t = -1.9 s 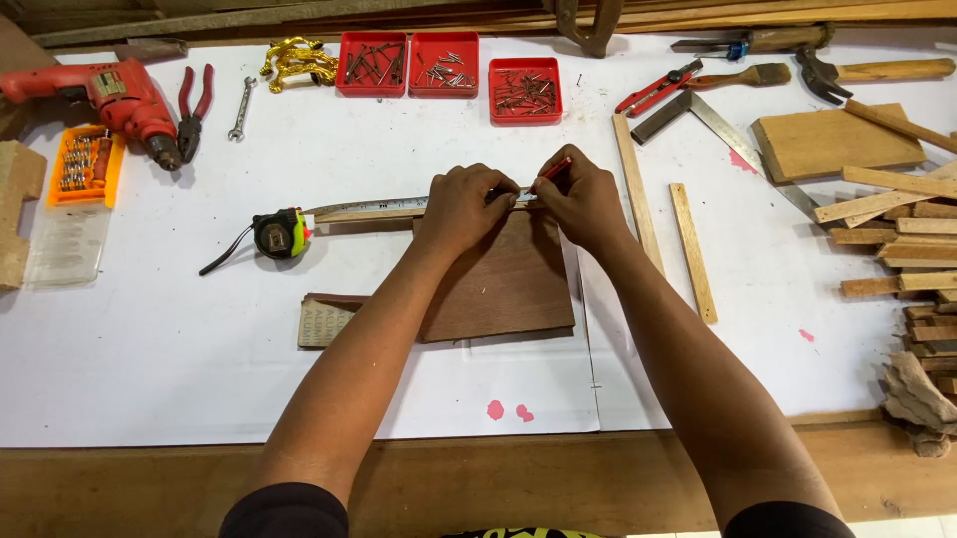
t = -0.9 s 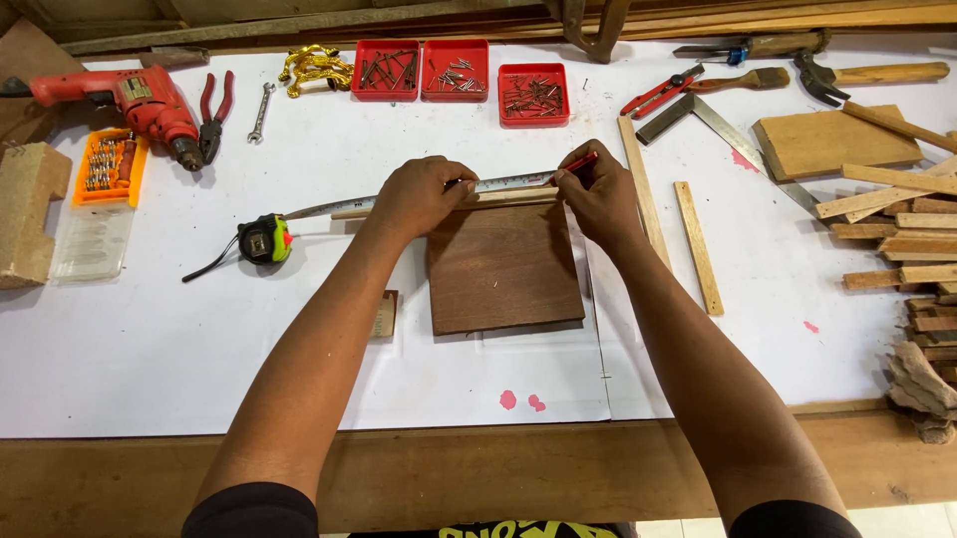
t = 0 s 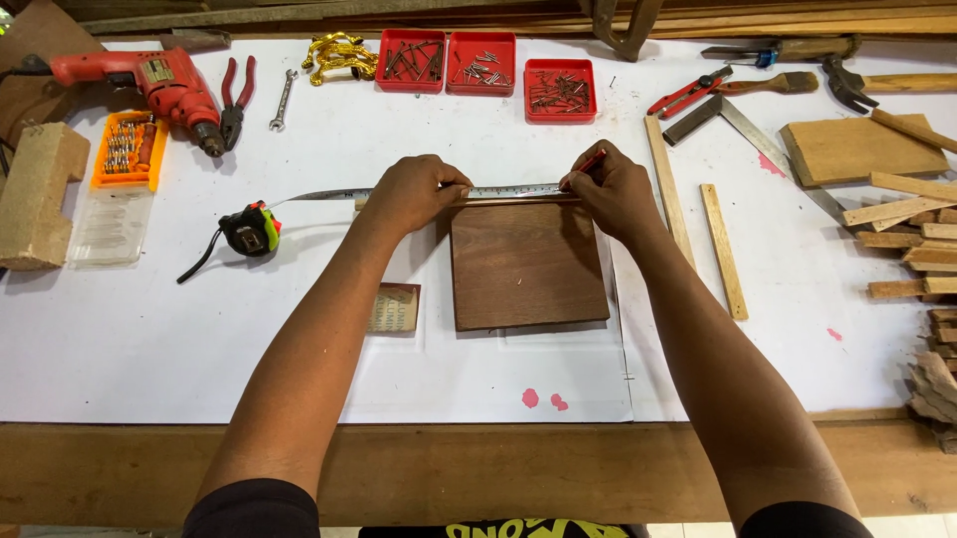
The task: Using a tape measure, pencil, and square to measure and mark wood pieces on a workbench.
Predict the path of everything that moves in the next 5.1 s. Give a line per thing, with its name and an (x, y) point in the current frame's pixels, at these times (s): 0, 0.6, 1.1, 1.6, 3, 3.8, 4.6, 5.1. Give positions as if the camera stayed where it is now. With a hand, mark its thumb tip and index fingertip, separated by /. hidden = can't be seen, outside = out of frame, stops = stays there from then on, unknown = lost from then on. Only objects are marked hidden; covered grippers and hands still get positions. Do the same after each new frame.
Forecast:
black and green tape measure: (250, 232) (260, 253) (272, 266) (279, 274) (279, 273) (288, 270) (256, 263) (253, 253)
red pencil: (589, 163) (588, 165) (584, 164) (585, 155) (532, 176) (553, 185) (568, 188) (577, 190)
long light wood strip: (496, 202) (498, 198) (498, 202) (498, 202) (498, 202) (510, 197) (501, 197) (535, 205)
left hand: (467, 192)/(465, 189) (459, 194)/(465, 188) (457, 196)/(456, 191) (460, 196)/(458, 193) (458, 196)/(458, 194) (480, 187)/(478, 184) (412, 194)/(411, 191) (448, 196)/(447, 191)
right hand: (567, 176)/(579, 174) (566, 176)/(577, 173) (562, 178)/(575, 173) (571, 160)/(575, 158) (513, 186)/(521, 186) (533, 197)/(544, 197) (535, 195)/(543, 186) (569, 192)/(573, 186)

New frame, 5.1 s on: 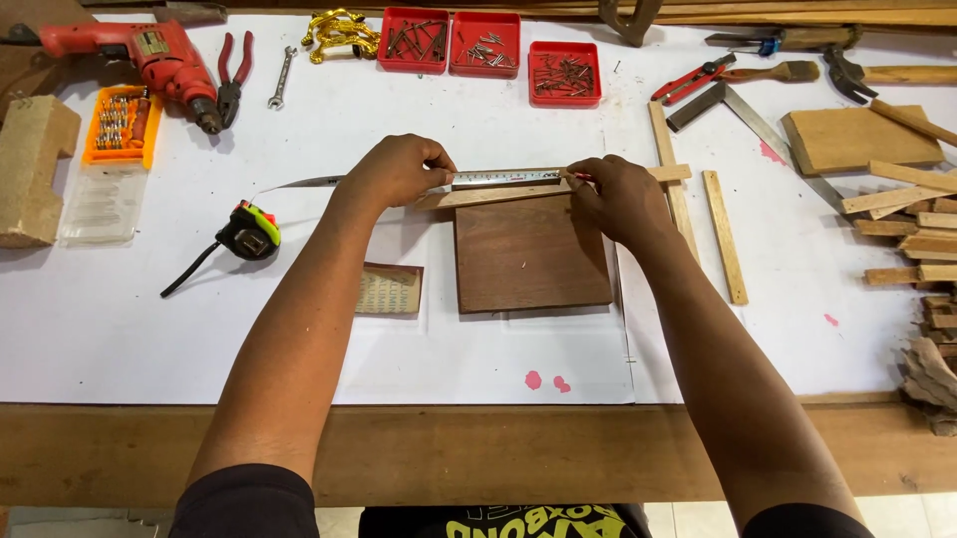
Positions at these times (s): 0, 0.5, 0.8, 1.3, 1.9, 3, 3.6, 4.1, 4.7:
black and green tape measure: (250, 233) (255, 237) (254, 240) (256, 245) (255, 244) (254, 245) (254, 245) (250, 246) (273, 239)
red pencil: (580, 176) (599, 144) (579, 150) (584, 147) (585, 145) (520, 182) (517, 181) hidden hidden
left hand: (450, 180)/(448, 176) (451, 187)/(448, 184) (449, 190)/(445, 186) (445, 194)/(440, 190) (450, 184)/(444, 181) (448, 188)/(443, 186) (449, 189)/(443, 186) (451, 189)/(448, 184) (477, 192)/(472, 186)
right hand: (572, 178)/(576, 172) (572, 141)/(566, 157) (554, 153)/(549, 163) (556, 149)/(550, 159) (560, 145)/(554, 155) (500, 194)/(503, 187) (500, 192)/(504, 189) (515, 174)/(512, 157) (542, 174)/(541, 165)

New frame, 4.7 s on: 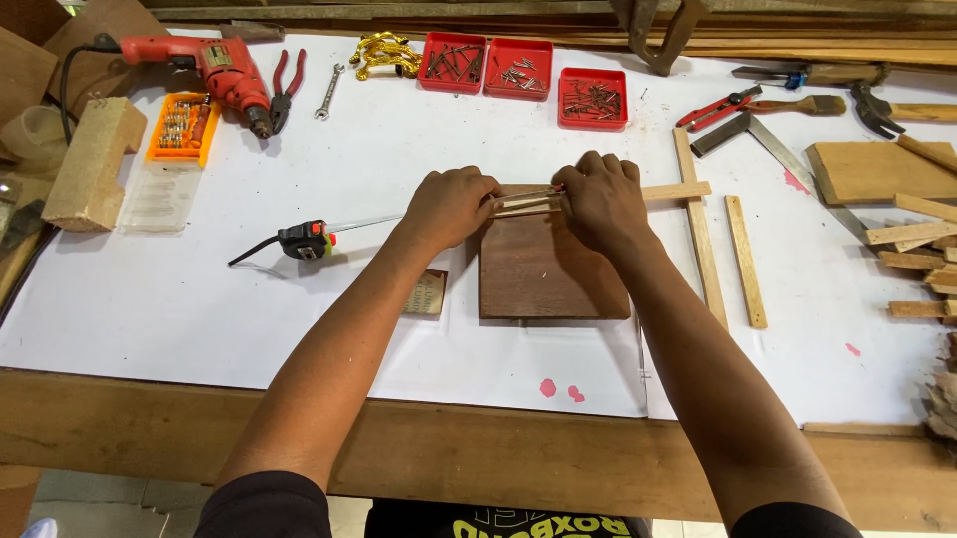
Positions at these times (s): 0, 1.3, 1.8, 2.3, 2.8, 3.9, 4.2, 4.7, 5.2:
black and green tape measure: (307, 242) (302, 229) (304, 223) (306, 216) (326, 213) (427, 201) (444, 187) (396, 161) (370, 158)
left hand: (499, 206)/(494, 201) (408, 242)/(406, 230) (351, 241)/(343, 202) (312, 219)/(302, 187) (349, 236)/(327, 180) (447, 227)/(430, 176) (463, 208)/(444, 153) (416, 187)/(400, 140) (391, 185)/(374, 134)
right hand: (561, 191)/(560, 183) (433, 253)/(434, 244) (370, 228)/(363, 217) (329, 207)/(316, 186) (357, 196)/(362, 191) (448, 197)/(459, 192) (469, 195)/(465, 145) (419, 176)/(412, 143) (396, 174)/(390, 137)

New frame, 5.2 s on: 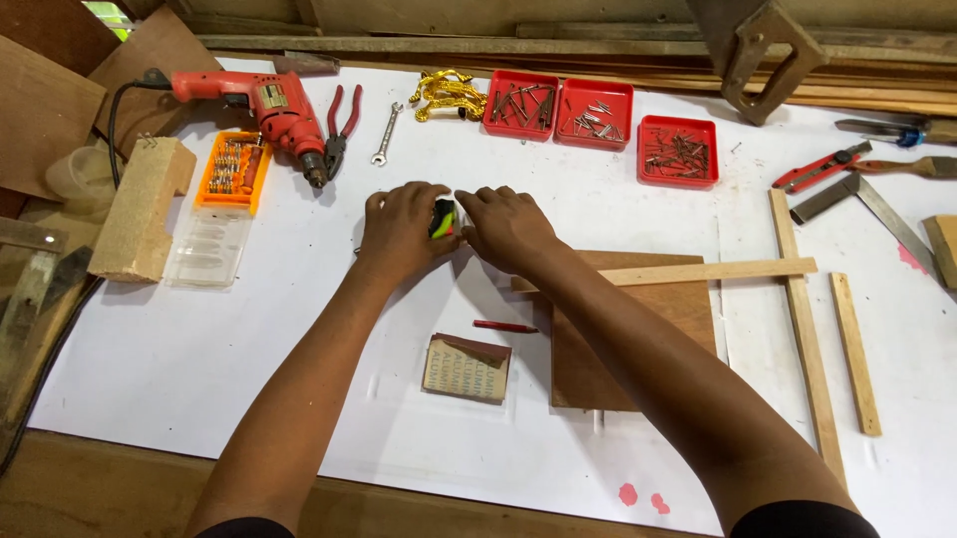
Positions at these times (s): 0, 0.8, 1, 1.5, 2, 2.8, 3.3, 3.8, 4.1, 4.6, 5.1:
long light wood strip: (664, 273) (644, 274) (633, 286) (630, 285) (676, 291) (658, 292) (658, 292) (658, 292) (658, 292) (658, 292) (645, 284)
steel try square with dark handle: (891, 220) (891, 220) (891, 220) (891, 220) (891, 220) (858, 185) (850, 193) (864, 185) (810, 184) (697, 234) (635, 247)
left hand: (459, 246)/(444, 191) (599, 285)/(597, 263) (584, 292)/(580, 272) (582, 293)/(577, 263) (666, 291)/(653, 241) (818, 204)/(805, 186) (801, 201)/(807, 160) (781, 190)/(783, 153) (742, 212)/(754, 179) (666, 337)/(653, 303) (611, 333)/(606, 306)
right hand: (465, 235)/(461, 194) (673, 276)/(674, 263) (663, 291)/(662, 279) (658, 295)/(661, 278) (711, 283)/(713, 256) (838, 211)/(849, 190) (847, 198)/(857, 184) (850, 188)/(866, 153) (800, 189)/(821, 180) (682, 294)/(700, 225) (663, 288)/(662, 274)

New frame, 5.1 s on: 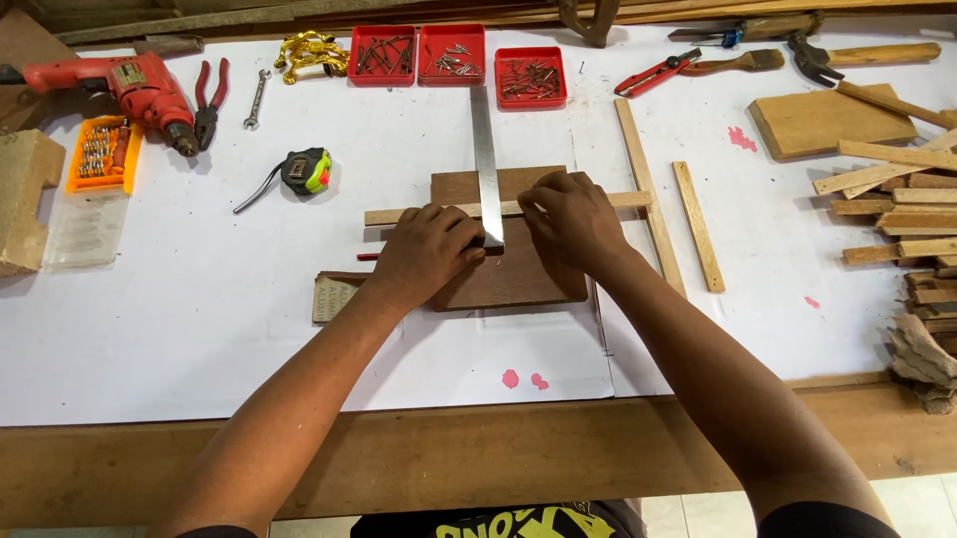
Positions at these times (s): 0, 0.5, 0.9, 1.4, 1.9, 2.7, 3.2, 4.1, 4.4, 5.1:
red pencil: (369, 257) (369, 257) (369, 257) hidden hidden (538, 198) (480, 212) (533, 192) (528, 183) (556, 174)
long light wood strip: (508, 208) (510, 212) (506, 213) (515, 212) (515, 212) (515, 212) (471, 215) (463, 217) stops
steel try square with dark handle: (486, 172) (486, 162) (483, 162) (482, 161) (482, 161) (479, 155) (455, 161) (507, 157) (512, 155) (515, 154)
left hand: (484, 256)/(475, 232) (486, 244)/(483, 225) (484, 245)/(478, 225) (418, 242)/(412, 230) (384, 254)/(375, 250) (484, 243)/(484, 211) (457, 253)/(452, 222) (512, 248)/(515, 233) (511, 247)/(517, 231) (512, 241)/(518, 225)
right hand: (526, 209)/(526, 198) (525, 214)/(523, 201) (521, 216)/(519, 203) (450, 241)/(441, 219) (404, 260)/(411, 255) (558, 198)/(558, 191) (501, 213)/(502, 205) (548, 198)/(551, 192) (544, 198)/(548, 186) (540, 192)/(552, 188)

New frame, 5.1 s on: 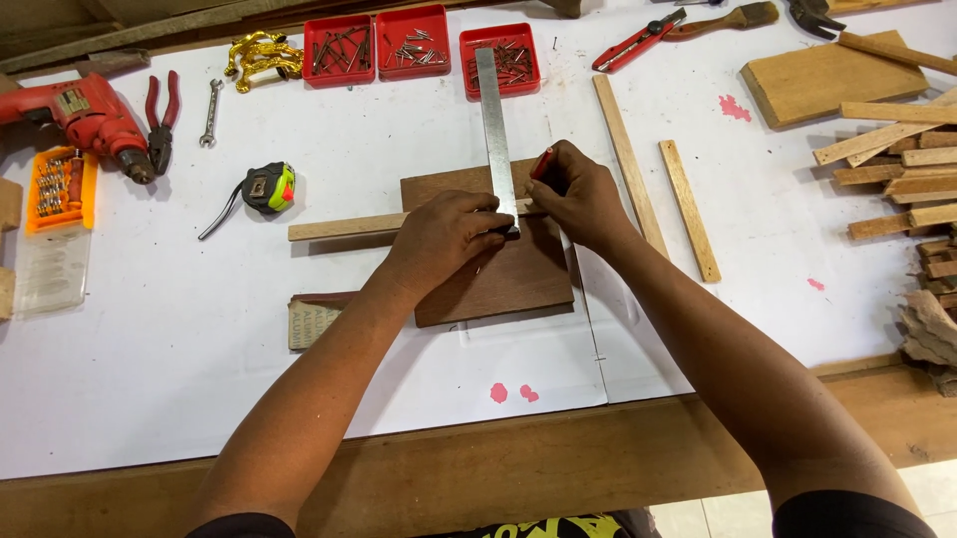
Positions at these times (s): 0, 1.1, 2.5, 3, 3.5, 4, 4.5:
red pencil: (543, 164) (546, 186) hidden (572, 159) (524, 163) (531, 203) (520, 207)
long light wood strip: (441, 218) (442, 217) (477, 216) (503, 213) (498, 215) (489, 215) (488, 213)
steel try square with dark handle: (496, 146) (496, 148) (504, 158) (504, 151) (470, 161) (466, 162) (459, 155)
left hand: (501, 241)/(507, 222) (503, 236)/(505, 220) (506, 247)/(507, 223) (507, 242)/(508, 212) (466, 251)/(472, 225) (464, 263)/(469, 238) (464, 254)/(459, 223)
right hand: (527, 185)/(540, 179) (524, 202)/(535, 205) (552, 218)/(560, 194) (568, 201)/(562, 182) (514, 211)/(515, 183) (502, 222)/(506, 199) (502, 222)/(503, 201)

